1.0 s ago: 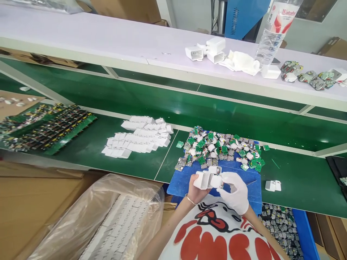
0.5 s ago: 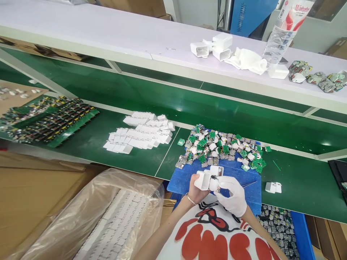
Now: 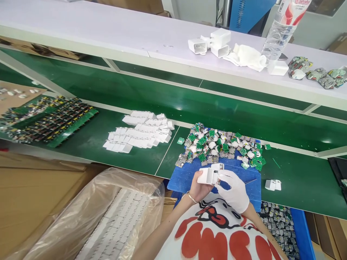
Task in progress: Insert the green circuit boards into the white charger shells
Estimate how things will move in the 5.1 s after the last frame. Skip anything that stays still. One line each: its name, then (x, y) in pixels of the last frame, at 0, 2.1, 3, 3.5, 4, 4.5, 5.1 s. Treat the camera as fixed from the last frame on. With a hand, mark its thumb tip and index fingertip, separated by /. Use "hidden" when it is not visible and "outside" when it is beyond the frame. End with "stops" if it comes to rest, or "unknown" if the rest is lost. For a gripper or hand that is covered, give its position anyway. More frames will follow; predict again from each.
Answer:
bunch of white charger shells: (210, 175) (232, 181) (235, 184) (218, 183) (219, 188) (222, 193) (222, 194)
small green circuit board: (215, 178) (223, 190) (225, 189) (217, 184) hidden hidden hidden
small green circuit board: hidden (242, 174) (235, 177) (224, 180) (216, 190) (217, 189) (216, 186)
left hand: (204, 171)/(211, 170) (213, 183)/(221, 182) (214, 183)/(223, 182) (206, 177)/(216, 176) (208, 182)/(220, 179) (209, 182)/(219, 179) (211, 181)/(220, 180)
right hand: (218, 182)/(217, 175) (245, 175)/(247, 171) (240, 172)/(242, 170) (230, 182)/(230, 174) (224, 208)/(220, 199) (222, 188)/(220, 178) (216, 186)/(215, 180)

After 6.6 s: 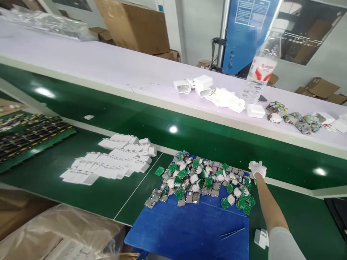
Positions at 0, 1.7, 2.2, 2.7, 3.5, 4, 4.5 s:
bunch of white charger shells: hidden (36, 177) (93, 191) (143, 203) (196, 232) (193, 237) (195, 237)

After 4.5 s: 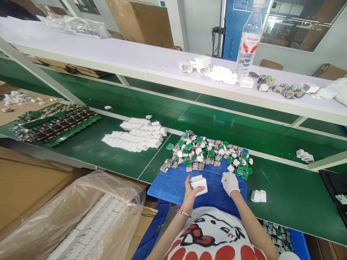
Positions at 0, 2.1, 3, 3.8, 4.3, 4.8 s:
bunch of white charger shells: (198, 185) hidden (203, 195) (209, 196) (204, 195) (201, 189)
small green circuit board: (224, 178) (215, 193) (218, 191) (217, 192) (217, 192) (213, 186)
right hand: (225, 179)/(225, 174) (219, 196)/(217, 187) (221, 197)/(217, 190) unknown

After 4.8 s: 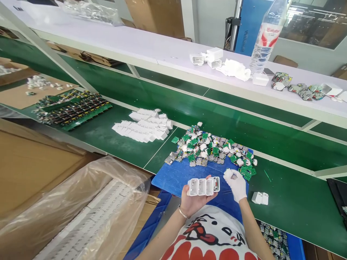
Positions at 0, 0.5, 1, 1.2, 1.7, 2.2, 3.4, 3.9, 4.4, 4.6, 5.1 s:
bunch of white charger shells: (203, 186) (187, 183) (169, 175) (163, 172) (158, 169) (159, 170) (160, 172) (175, 169) (179, 165) (180, 163) (190, 166)
small green circuit board: (216, 184) (198, 178) hidden hidden hidden hidden (178, 165) (189, 166) (193, 161) (193, 159) (203, 166)
small green circuit board: (233, 176) (198, 185) (178, 178) (177, 175) (165, 169) (170, 172) (171, 173) (180, 170) (185, 166) (186, 163) (196, 168)
small white-topped circuit board: (200, 124) (200, 124) (200, 124) (200, 124) (200, 124) (200, 124) (200, 124) (200, 124) (235, 129) (221, 143) hidden
left hand: (190, 186)/(210, 177) (176, 185)/(196, 169) (158, 177)/(179, 162) (154, 173)/(174, 161) (147, 171)/(168, 158) (148, 168)/(169, 160) (145, 173)/(169, 160) (161, 165)/(183, 156) (167, 166)/(176, 157) (168, 164)/(179, 153) (178, 162)/(192, 158)
right hand: (225, 175)/(229, 170) (200, 190)/(193, 181) (178, 184)/(179, 176) (177, 177)/(180, 168) (173, 173)/(164, 160) (177, 174)/(168, 165) (166, 172)/(175, 161) unknown

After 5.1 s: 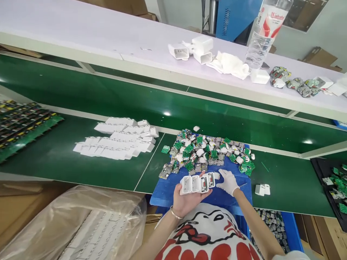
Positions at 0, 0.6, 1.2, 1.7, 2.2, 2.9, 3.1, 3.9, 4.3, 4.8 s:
bunch of white charger shells: (197, 183) (184, 193) (183, 197) (185, 195) (185, 194) (192, 191) (193, 189) (197, 199) (192, 195) (193, 204)
small green circuit board: (211, 180) (199, 187) hidden hidden hidden hidden hidden (210, 204) hidden hidden
small green circuit board: (204, 184) (192, 192) hidden hidden hidden hidden hidden (201, 204) hidden hidden
small green circuit board: (217, 176) (212, 177) (191, 200) (194, 197) (193, 196) (192, 192) (193, 189) (194, 195) (193, 196) (197, 208)
left hand: (182, 183)/(198, 174) (170, 196)/(188, 180) (174, 203)/(197, 181) (177, 200)/(198, 178) (177, 198)/(198, 178) (182, 189)/(199, 185) (183, 185)/(203, 184) (188, 189)/(205, 191) (184, 193)/(198, 190) (181, 211)/(204, 190)
right hand: (219, 185)/(220, 171) (212, 183)/(214, 175) (194, 208)/(194, 200) (200, 203)/(193, 201) (199, 201)/(196, 195) (195, 196)/(194, 190) (194, 200)/(193, 182) (193, 197)/(186, 187) (194, 201)/(195, 192) (199, 212)/(194, 199)

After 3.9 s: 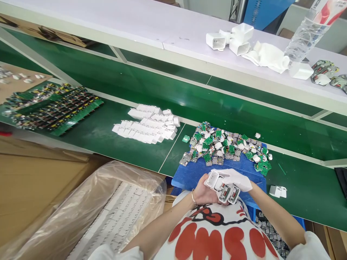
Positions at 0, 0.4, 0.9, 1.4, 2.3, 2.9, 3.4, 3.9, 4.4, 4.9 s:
bunch of white charger shells: (221, 187) (217, 183) (218, 191) (218, 190) (204, 196) (233, 191) (253, 178) (270, 169) (279, 155) (276, 172)
small green circuit board: (233, 194) hidden hidden hidden hidden hidden hidden (280, 168) hidden hidden
small green circuit board: (224, 193) hidden hidden hidden hidden hidden hidden (276, 170) hidden hidden
small green circuit board: (220, 183) (219, 184) (222, 195) (222, 193) (205, 197) (236, 191) (254, 178) (269, 167) hidden hidden
small white-topped circuit board: (258, 135) (258, 135) (258, 135) (258, 135) (258, 135) (258, 135) (312, 142) (273, 139) hidden hidden
left hand: (212, 177)/(228, 182) (209, 179)/(223, 179) (207, 195)/(229, 180) (208, 190)/(229, 179) (199, 186)/(213, 195) (227, 183)/(241, 189) unknown
right hand: (220, 184)/(211, 175) (221, 189)/(220, 180) (224, 199)/(219, 187) (225, 200)/(223, 188) (209, 200)/(208, 192) (235, 196)/(233, 188) (300, 143)/(303, 142) (266, 143)/(263, 143) (309, 180)/(301, 174) (315, 202)/(314, 187)

